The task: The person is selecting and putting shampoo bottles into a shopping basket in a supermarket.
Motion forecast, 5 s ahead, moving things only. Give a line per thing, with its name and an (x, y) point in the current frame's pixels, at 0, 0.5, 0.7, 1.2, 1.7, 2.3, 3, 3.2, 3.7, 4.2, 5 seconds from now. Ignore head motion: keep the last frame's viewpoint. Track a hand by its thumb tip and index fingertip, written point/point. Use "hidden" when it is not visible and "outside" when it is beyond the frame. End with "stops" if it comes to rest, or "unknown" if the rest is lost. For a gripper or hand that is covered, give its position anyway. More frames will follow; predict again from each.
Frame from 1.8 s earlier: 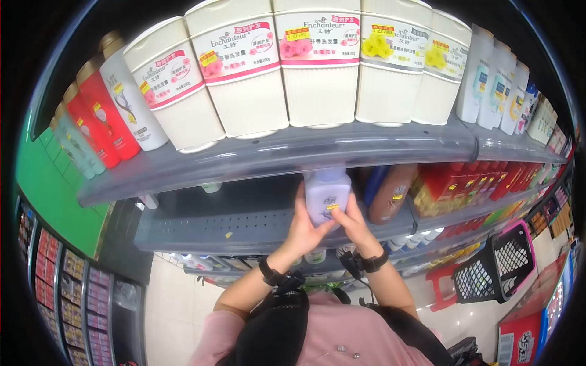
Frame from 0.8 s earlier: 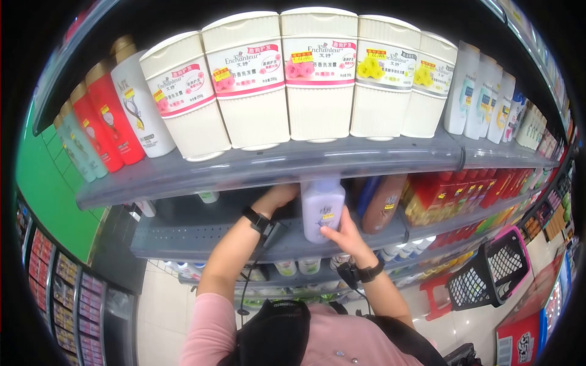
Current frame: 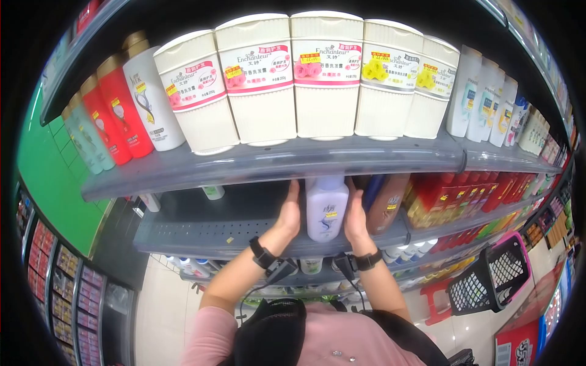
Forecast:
left hand: (293, 177)/(308, 173) (290, 189)/(313, 184) (291, 187)/(317, 184) (293, 187)/(310, 181) (295, 189)/(314, 187) (290, 191)/(310, 188) (294, 200)/(306, 192) (294, 199)/(306, 191) (292, 207)/(301, 197) (296, 207)/(305, 199) (240, 282)/(246, 277)
right hand: (361, 188)/(345, 175) (348, 188)/(324, 189) (350, 188)/(325, 188) (350, 189)/(326, 188) (347, 192)/(324, 194) (350, 194)/(326, 193) (350, 195)/(326, 193) (351, 194)/(327, 192) (353, 200)/(338, 191) (352, 201)/(327, 199) (355, 265)/(354, 261)

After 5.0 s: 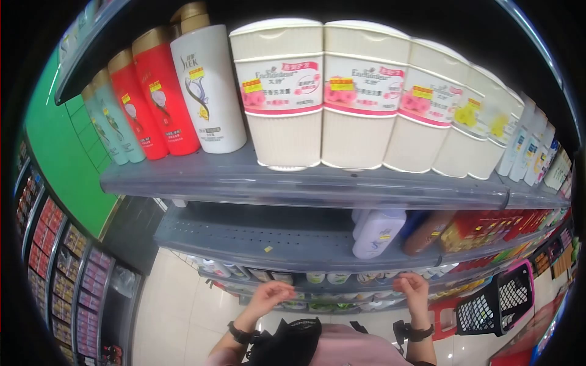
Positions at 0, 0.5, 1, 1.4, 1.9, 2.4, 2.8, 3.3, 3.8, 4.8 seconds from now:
left hand: (286, 291)/(291, 287) (356, 304)/(360, 300) (473, 342)/(475, 338) (508, 346)/(509, 344) (523, 315)/(522, 314) (533, 285)/(533, 285) (532, 280)/(531, 281) (521, 284)/(518, 287) (485, 312)/(480, 314) (485, 314)/(478, 315)
right hand: (401, 280)/(400, 276) (428, 294)/(430, 288) (501, 350)/(502, 345) outside (529, 347)/(529, 346) (540, 313)/(539, 312) (539, 290)/(537, 288) (529, 279)/(527, 279) (501, 298)/(500, 298) (492, 307)/(492, 302)

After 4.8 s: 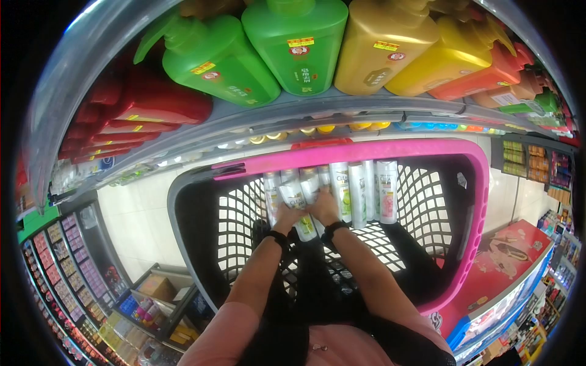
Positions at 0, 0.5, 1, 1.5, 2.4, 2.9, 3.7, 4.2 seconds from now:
white Clear shampoo bottle with lime label: (297, 209) (276, 235) outside outside (114, 351) (87, 324) (42, 269) (31, 228)
white Clear shampoo bottle with lime label: (313, 195) (314, 230) outside outside (79, 337) (53, 308) hidden hidden
left hand: (305, 211)/(291, 204) (294, 230)/(290, 208) outside outside/(103, 355) (120, 344)/(116, 343) (91, 318)/(87, 317) (43, 264)/(39, 263) (33, 231)/(30, 226)
right hand: (306, 207)/(320, 192) (310, 242)/(311, 208) (304, 347)/(317, 320) outside (89, 332)/(77, 321) (60, 306)/(51, 296) unknown

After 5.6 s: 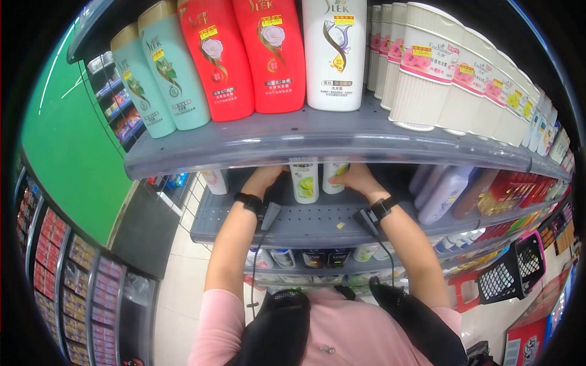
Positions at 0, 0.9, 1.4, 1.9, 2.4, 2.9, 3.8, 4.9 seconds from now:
white Clear shampoo bottle with lime label: (304, 179) (304, 179) (304, 179) (304, 183) (304, 185) (302, 187) (302, 187) (337, 178)
left hand: (292, 163)/(294, 154) (298, 154)/(305, 155) (286, 175)/(286, 165) (304, 201)/(300, 176) (299, 206)/(302, 180) (301, 179)/(304, 166) (282, 206)/(291, 185) (339, 200)/(324, 181)
right hand: (330, 182)/(336, 158) (330, 180)/(338, 158) (327, 183)/(335, 161) (326, 182)/(332, 162) (327, 184)/(332, 165) (328, 183)/(334, 166) (331, 190)/(336, 166) (349, 178)/(341, 164)

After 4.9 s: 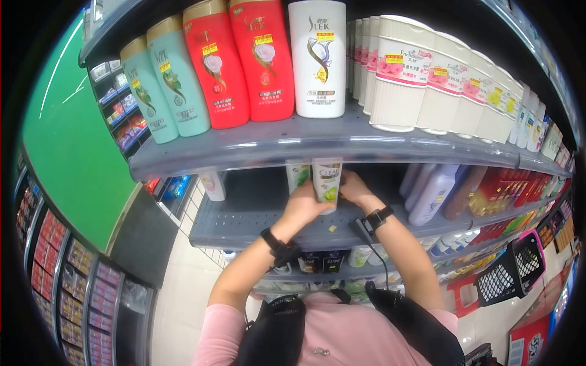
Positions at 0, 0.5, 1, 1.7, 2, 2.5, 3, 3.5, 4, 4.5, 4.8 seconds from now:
left hand: (328, 205)/(314, 188) (303, 189)/(302, 167) (299, 189)/(301, 168) (280, 215)/(267, 183) (280, 266)/(279, 249) (355, 305)/(353, 289) (484, 320)/(484, 307) (525, 301)/(526, 293) (547, 263)/(548, 259) (544, 247)/(543, 244) (544, 252)/(542, 250)
right hand: (339, 186)/(331, 174) (324, 209)/(334, 190) (324, 209)/(335, 192) (325, 206)/(336, 192) (336, 212)/(345, 194) (438, 278)/(440, 269) (506, 312)/(509, 306) (528, 322)/(530, 319) (548, 292)/(548, 290) (553, 267)/(553, 266) (551, 252)/(551, 250)

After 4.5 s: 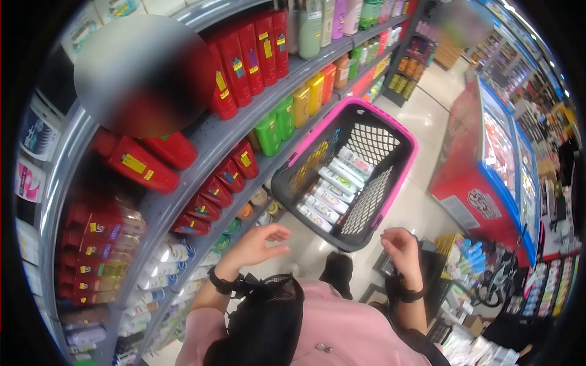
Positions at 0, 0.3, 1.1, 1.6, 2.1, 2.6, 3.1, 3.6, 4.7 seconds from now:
white Clear shampoo bottle with lime label: (337, 181) (337, 181) (338, 188) (337, 187) (340, 187) (333, 208) (333, 222) (339, 221) outside
white Clear shampoo bottle with green label: (346, 174) (346, 174) (346, 174) (346, 174) (346, 174) (346, 174) (346, 174) (340, 181) (381, 274)
left hand: (288, 251)/(288, 235) (331, 217)/(325, 208) (353, 227)/(347, 227) (348, 228)/(343, 226) (352, 224)/(345, 221) (342, 201)/(326, 201) (342, 215)/(332, 212) (353, 215)/(338, 210) outside/(303, 365)
right hand: (383, 242)/(386, 232) (383, 169)/(380, 163) (344, 201)/(344, 194) (347, 195)/(345, 187) (350, 195)/(345, 195) (365, 215)/(345, 202) (348, 186)/(347, 177) (343, 199)/(343, 186) (368, 265)/(352, 251)

